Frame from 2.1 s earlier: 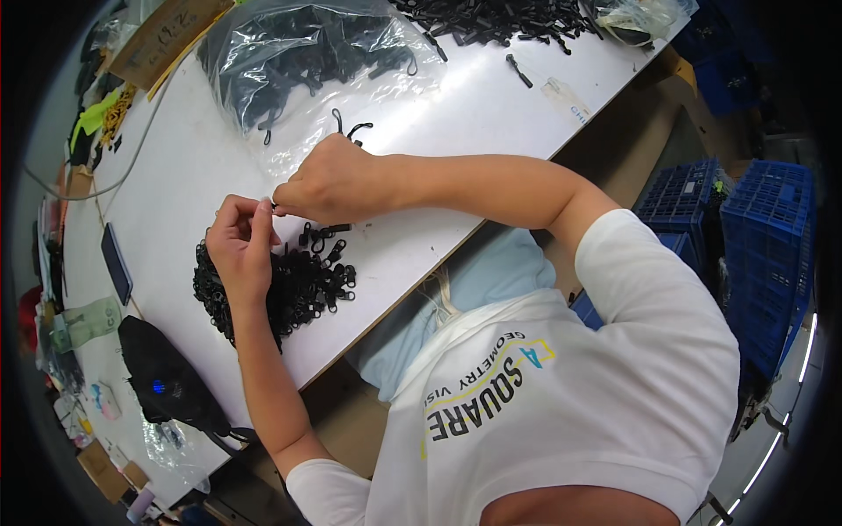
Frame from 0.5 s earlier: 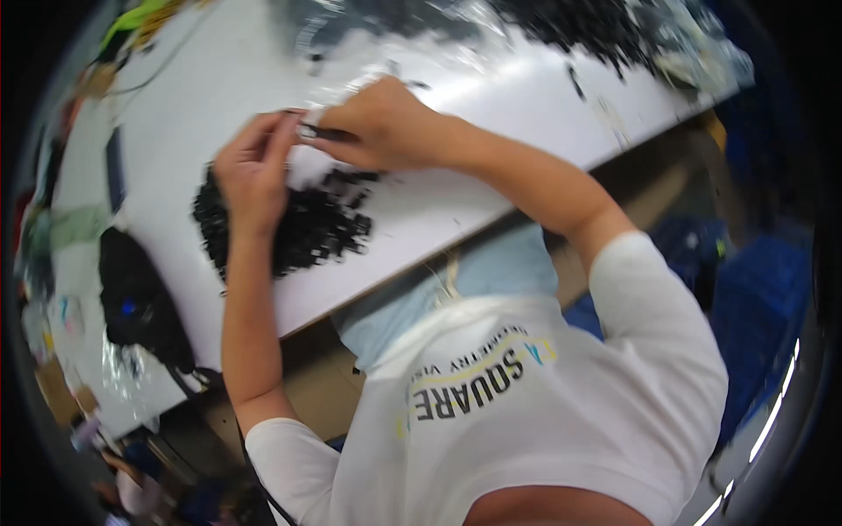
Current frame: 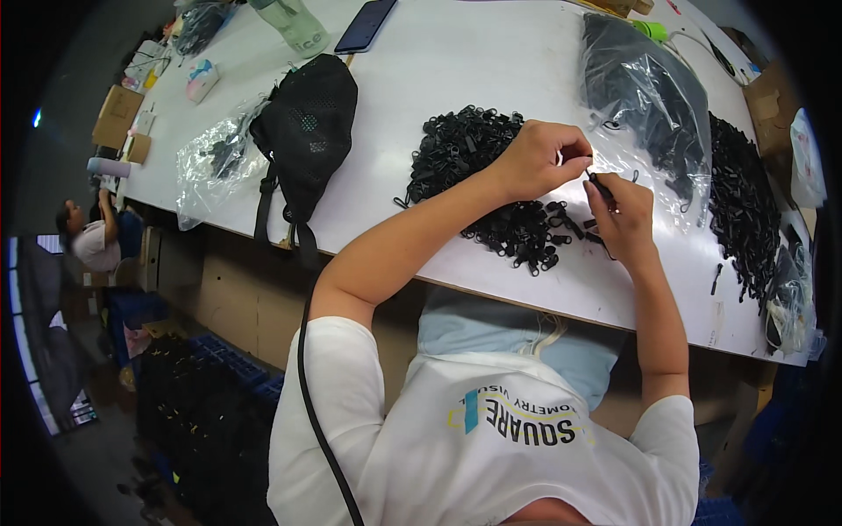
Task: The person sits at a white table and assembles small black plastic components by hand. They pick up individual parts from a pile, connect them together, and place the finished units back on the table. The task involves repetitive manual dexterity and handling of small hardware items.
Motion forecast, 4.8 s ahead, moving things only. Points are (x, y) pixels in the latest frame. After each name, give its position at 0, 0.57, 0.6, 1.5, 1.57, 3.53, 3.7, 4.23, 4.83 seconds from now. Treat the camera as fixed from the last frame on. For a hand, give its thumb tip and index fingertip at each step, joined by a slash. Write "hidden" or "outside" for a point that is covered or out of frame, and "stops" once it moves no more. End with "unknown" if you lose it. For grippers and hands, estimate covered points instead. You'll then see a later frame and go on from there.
black corded zipper pull: (603, 191) (584, 186) (582, 182) (583, 174) (583, 180) hidden hidden hidden hidden
left hand: (588, 166)/(587, 159) (568, 180)/(586, 171) (569, 180)/(588, 170) (583, 157)/(587, 156) (583, 162)/(586, 160) outside outside (596, 470)/(688, 437) outside/(689, 506)
right hand: (586, 185)/(592, 183) (582, 194)/(583, 187) (582, 196)/(583, 188) (577, 183)/(589, 200) (577, 188)/(590, 201) unknown

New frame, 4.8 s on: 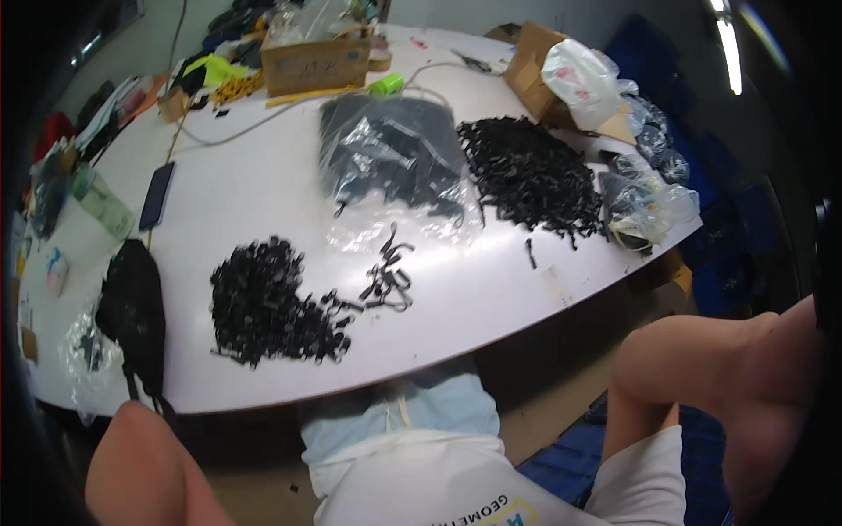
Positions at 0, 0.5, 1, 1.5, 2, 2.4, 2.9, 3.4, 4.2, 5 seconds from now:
black zipper slider: hidden hidden hidden hidden (320, 253) (333, 263) (340, 265) (335, 262) (342, 269) hidden
black corded zipper pull: hidden hidden hidden hidden hidden hidden (352, 261) (353, 263) (349, 276) (337, 275)
left hand: outside/(517, 487) (237, 226)/(233, 202) (339, 306)/(330, 288) (342, 285)/(336, 277) (313, 248)/(310, 247) (327, 257)/(322, 256) (336, 260)/(329, 262) (329, 257)/(320, 261) (339, 267)/(331, 271) (334, 265)/(332, 284)
right hand: (777, 268)/(783, 253) (408, 304)/(402, 259) (383, 297)/(394, 287) (364, 261)/(384, 268) (363, 282)/(365, 270) (372, 270)/(366, 263) (366, 262)/(351, 258) (358, 268)/(360, 261) (362, 281)/(360, 275) (353, 285)/(355, 280)

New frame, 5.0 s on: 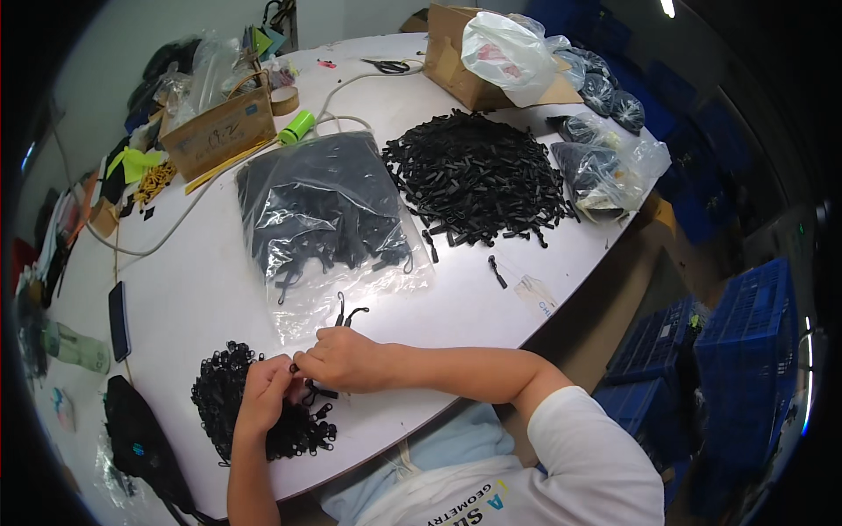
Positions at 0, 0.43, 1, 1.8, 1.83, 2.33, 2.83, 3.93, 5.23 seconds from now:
black corded zipper pull: (295, 368) (315, 360) (330, 345) (300, 366) (306, 364) (293, 363) hidden hidden hidden
left hand: (288, 360)/(294, 376) (298, 355)/(301, 344) (323, 357)/(318, 340) (288, 359)/(283, 362) (283, 357)/(280, 360) (277, 366)/(265, 370) (378, 482)/(352, 460) (454, 485)/(435, 476) (440, 485)/(432, 466)
right hand: (313, 373)/(313, 368) (318, 368)/(324, 363) (335, 347)/(336, 343) (302, 380)/(310, 372) (300, 380)/(309, 373) (307, 376)/(318, 365) (435, 260)/(437, 240) (441, 293)/(451, 272) (359, 357)/(368, 353)

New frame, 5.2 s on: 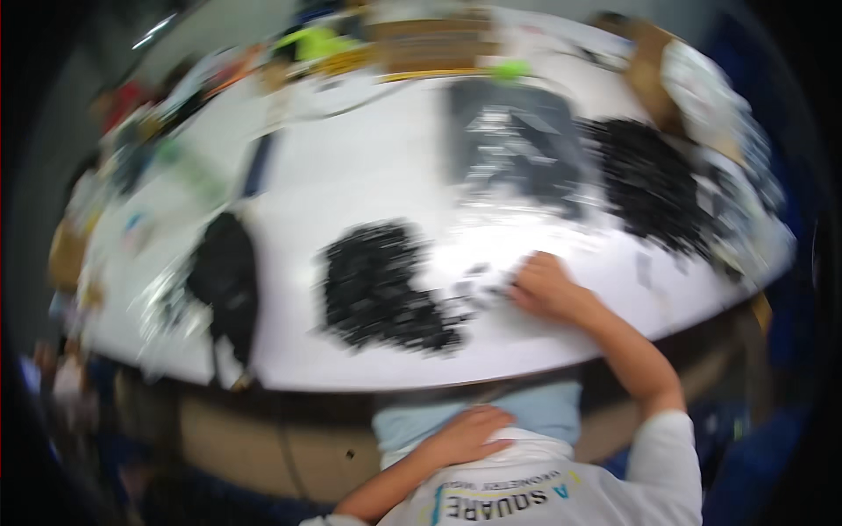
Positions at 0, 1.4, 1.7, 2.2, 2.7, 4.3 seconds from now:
black zipper slider: (478, 270) (473, 273) (476, 259) (483, 227) hidden (465, 253)
black corded zipper pull: hidden (609, 260) (607, 258) (567, 248) (513, 236) (473, 256)
left hand: (510, 443)/(511, 423) (471, 275)/(470, 264) (472, 262)/(467, 255) (472, 232)/(474, 226) (471, 219)/(463, 216) (465, 249)/(459, 252)
right hand: (515, 289)/(527, 289) (601, 260)/(611, 271) (604, 261)/(610, 268) (550, 235)/(556, 249) (510, 229)/(508, 254) (480, 258)/(481, 256)

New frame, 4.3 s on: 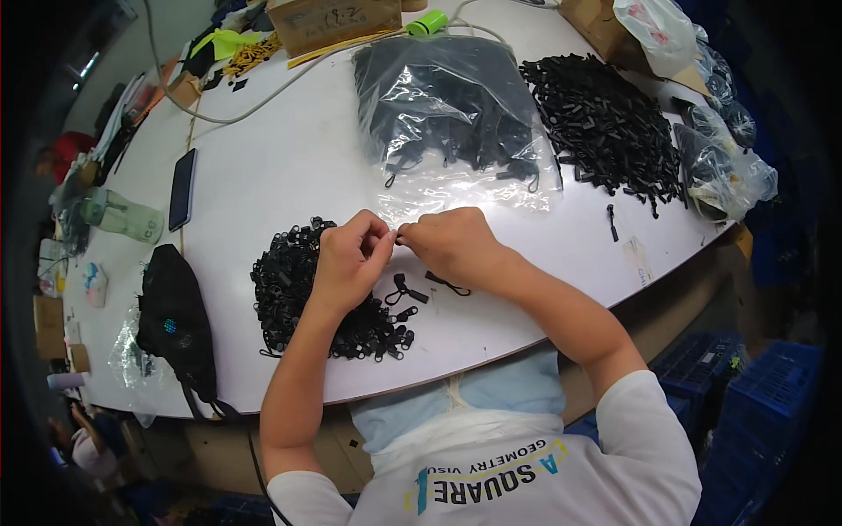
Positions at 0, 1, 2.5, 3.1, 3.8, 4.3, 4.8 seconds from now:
black corded zipper pull: (401, 241) (449, 247) (448, 236) (426, 245) (399, 261) (404, 252) (412, 248)
left hand: (389, 236)/(383, 241) (434, 261)/(424, 261) (417, 234)/(416, 229) (408, 246)/(410, 232) (407, 267)/(394, 259) (392, 239)/(388, 232) (399, 245)/(392, 250)
right hand: (410, 241)/(411, 239) (452, 256)/(454, 250) (438, 239)/(441, 236) (425, 251)/(433, 244) (405, 271)/(409, 260) (405, 266)/(416, 260) (417, 255)/(434, 252)

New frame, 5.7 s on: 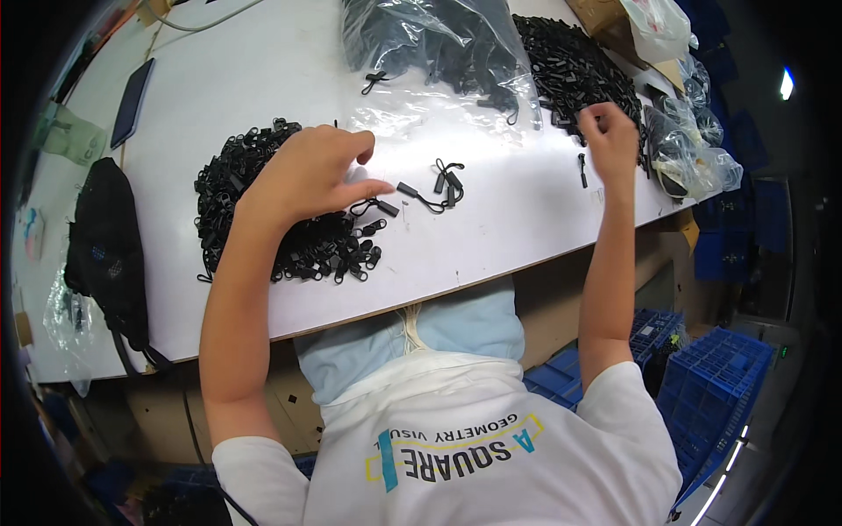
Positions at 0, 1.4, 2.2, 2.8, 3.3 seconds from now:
bunch of black corded zipper pulls: (445, 187) (349, 165) (383, 191) (427, 133) (420, 174)
left hand: (383, 181)/(358, 155) (327, 99)/(301, 112) (336, 111)/(309, 119) stops
right hand: (577, 111)/(587, 110) (357, 186)/(328, 146) (378, 208)/(376, 187) (391, 140)/(404, 143) (436, 194)/(427, 131)

